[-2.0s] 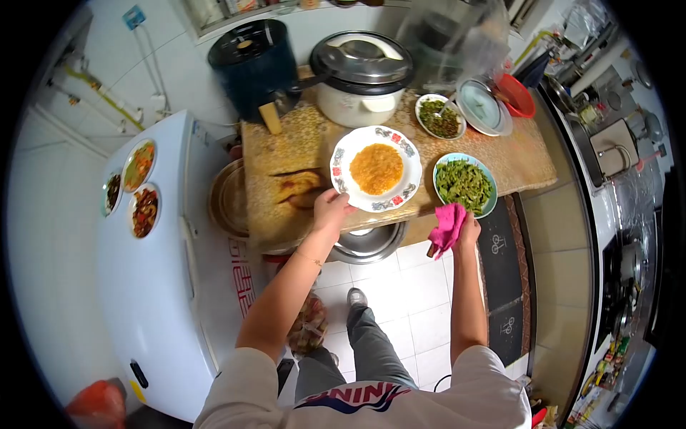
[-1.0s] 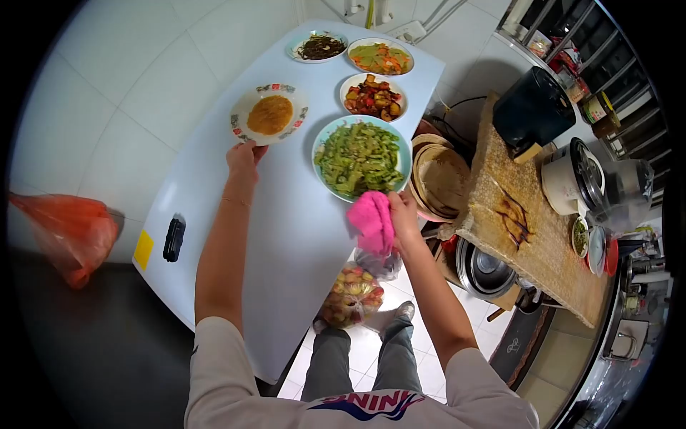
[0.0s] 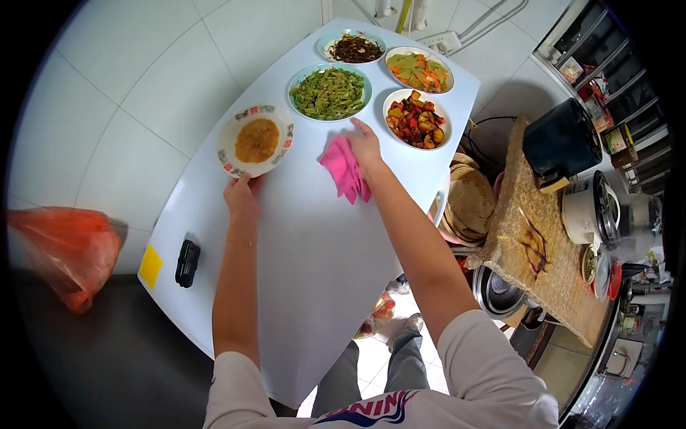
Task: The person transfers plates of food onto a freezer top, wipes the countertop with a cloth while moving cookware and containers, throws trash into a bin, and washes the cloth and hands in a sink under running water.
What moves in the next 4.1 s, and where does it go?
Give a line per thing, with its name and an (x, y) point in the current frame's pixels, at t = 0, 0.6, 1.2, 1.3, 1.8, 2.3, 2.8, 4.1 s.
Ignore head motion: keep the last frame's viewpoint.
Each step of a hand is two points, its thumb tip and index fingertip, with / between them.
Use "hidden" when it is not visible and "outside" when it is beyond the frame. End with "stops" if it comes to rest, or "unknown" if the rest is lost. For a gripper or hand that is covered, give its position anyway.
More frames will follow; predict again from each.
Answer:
white patterned plate of orange food: (256, 140) (286, 155) (291, 144) stops
pink cleaning cloth: (345, 168) (366, 185) (495, 265) (528, 282) (570, 292) (579, 292) stops
white bowl of chopped green peppers with spoon: (587, 265) (587, 265) (587, 265) (587, 265) (587, 265) (585, 256) (585, 252) (400, 226)
left hand: (246, 172)/(246, 168) (276, 190)/(277, 184) (418, 213)/(415, 211) (468, 238)/(466, 238) (575, 267)/(571, 267) (577, 251)/(576, 248) (574, 253)/(574, 246) (351, 231)/(357, 218)
right hand: (345, 133)/(349, 123) (369, 150)/(370, 137) (507, 232)/(501, 226) (539, 258)/(534, 254) (580, 279)/(576, 278) (584, 266)/(583, 262) (585, 267)/(584, 262) (428, 241)/(429, 229)

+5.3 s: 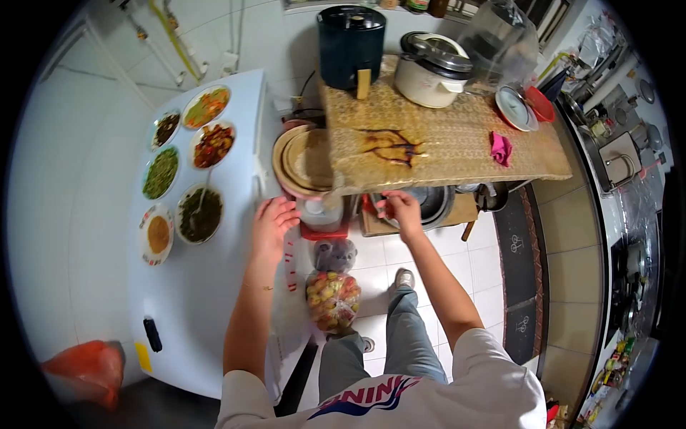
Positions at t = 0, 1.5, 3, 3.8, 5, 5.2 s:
pink cleaning cloth: (501, 149) (418, 142) (340, 121) (401, 149) (413, 168) (435, 153)
dark teal air fryer: (350, 47) (350, 47) (336, 53) (329, 53) stops
left hand: (277, 201)/(280, 200) (367, 139)/(362, 137) (357, 85)/(346, 90) (333, 136)/(329, 126) (338, 135)/(327, 123) (338, 132)/(328, 121)
right hand: (391, 194)/(383, 194) (406, 149)/(411, 133) (323, 120)/(320, 114) (385, 153)/(385, 138) (414, 182)/(412, 162) (438, 149)/(439, 143)

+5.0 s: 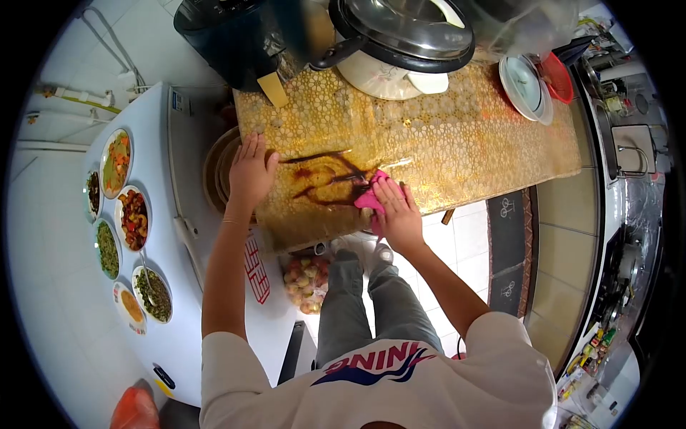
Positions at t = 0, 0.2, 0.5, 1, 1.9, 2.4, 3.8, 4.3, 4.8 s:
pink cleaning cloth: (378, 194) (410, 169) (374, 131) (379, 123) (378, 126) (433, 102) (444, 87) (434, 84) (472, 63)
white rice cooker topped with pan and steel lid: (399, 43) (399, 43) (399, 43) (399, 43) (393, 37) (396, 33) (397, 27) (395, 16) (392, 4)
left hand: (274, 153)/(258, 134) (272, 149)/(259, 131) (281, 153)/(263, 133) (280, 154)/(258, 135) (371, 84)/(343, 71) (387, 98)/(379, 89) (378, 81)/(347, 47) (374, 65)/(346, 38) (361, 55)/(326, 34)
right hand: (380, 210)/(377, 183) (415, 161)/(418, 147) (355, 134)/(356, 110) (368, 132)/(359, 110) (388, 108)/(390, 110) (416, 116)/(417, 86) (450, 64)/(448, 58) (446, 54)/(446, 47) (480, 59)/(467, 59)

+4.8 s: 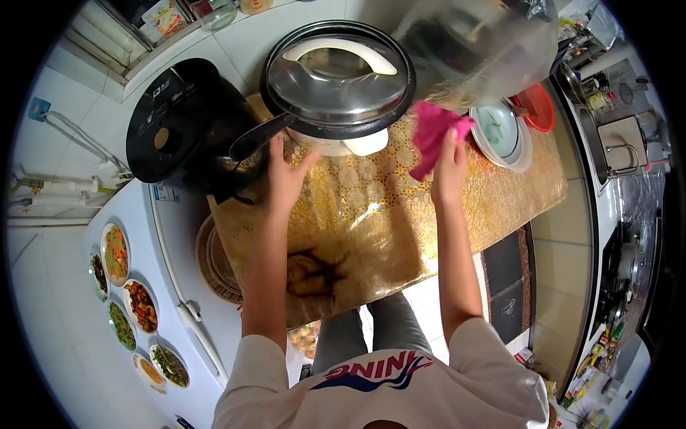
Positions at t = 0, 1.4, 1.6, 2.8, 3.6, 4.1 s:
pink cleaning cloth: (436, 135) (393, 175) (408, 152) (445, 197) (446, 198) hidden
left hand: (316, 150)/(279, 128) (336, 223)/(335, 217) (360, 218)/(359, 212) (410, 151)/(409, 148) (407, 153)/(405, 151) (404, 150)/(406, 150)
right hand: (444, 131)/(431, 128) (374, 183)/(375, 165) (390, 157)/(396, 139) (432, 211)/(429, 188) (432, 212)/(430, 188) unknown

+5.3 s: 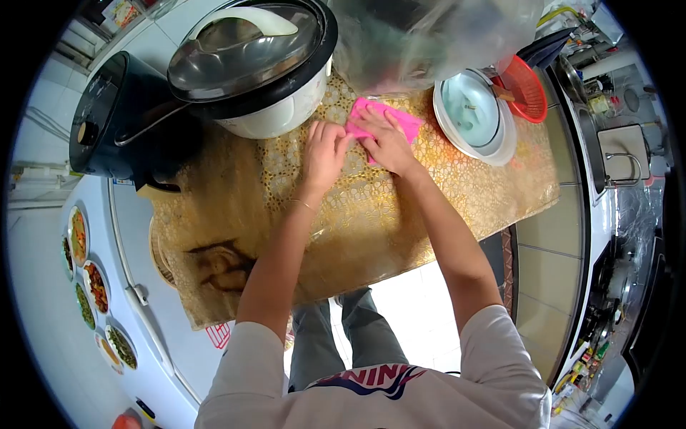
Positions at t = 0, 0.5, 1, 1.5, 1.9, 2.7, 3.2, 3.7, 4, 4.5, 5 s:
pink cleaning cloth: (383, 127) (382, 145) (371, 185) (327, 209) (419, 169) (437, 183) (311, 269) (319, 233) (321, 238) (314, 239) (462, 182)
left hand: (348, 138)/(341, 133) (331, 182)/(340, 173) (341, 186)/(335, 181) (287, 197)/(288, 184) (281, 207)/(278, 196) (265, 205)/(270, 199) (237, 251)/(241, 242) (238, 261)/(241, 253) (233, 251)/(238, 242) (242, 261)/(244, 251) (328, 220)/(327, 211)
right hand: (363, 139)/(356, 122) (386, 138)/(370, 129) (369, 199)/(348, 192) (315, 208)/(308, 187) (411, 151)/(419, 132) (428, 165)/(440, 151) (301, 263)/(297, 239) (305, 246)/(298, 227) (313, 255)/(300, 239) (308, 252)/(302, 233) (458, 187)/(461, 167)

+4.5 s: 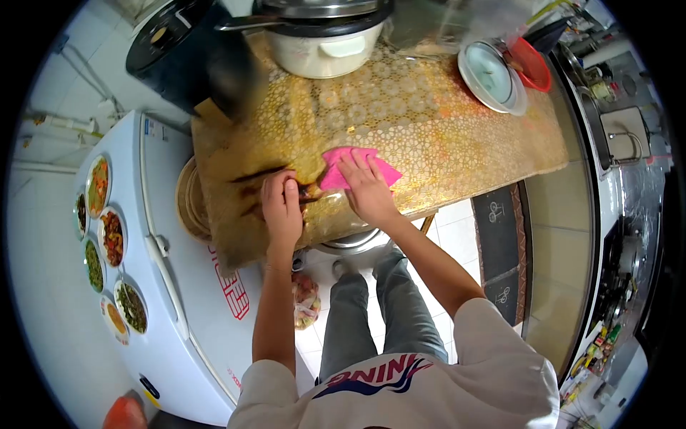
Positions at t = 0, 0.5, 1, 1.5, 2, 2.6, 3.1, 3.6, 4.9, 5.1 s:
pink cleaning cloth: (357, 169) (480, 131) (460, 159) (511, 134) (513, 137) (480, 121) (453, 78) (462, 65) (458, 84) (491, 87)
stack of white and pale blue bowls: (492, 77) (492, 77) (489, 72) (486, 69) (475, 79) (391, 111) (371, 124) (394, 106) (403, 103) (403, 103)
left hand: (291, 180)/(292, 174) (375, 140)/(373, 136) (463, 76)/(454, 81) (458, 76)/(452, 80) (447, 91)/(436, 82) (350, 140)/(340, 127) (326, 156)/(305, 149) (348, 134)/(323, 131) (380, 126)/(371, 122) (380, 132)/(372, 128)
right hand: (350, 183)/(345, 163) (478, 135)/(478, 118) (452, 173)/(450, 150) (508, 141)/(504, 123) (513, 143)/(511, 127) (482, 129)/(478, 120) (445, 79)/(439, 67) (450, 55)/(449, 47) (455, 78)/(449, 66) (495, 80)/(494, 71)

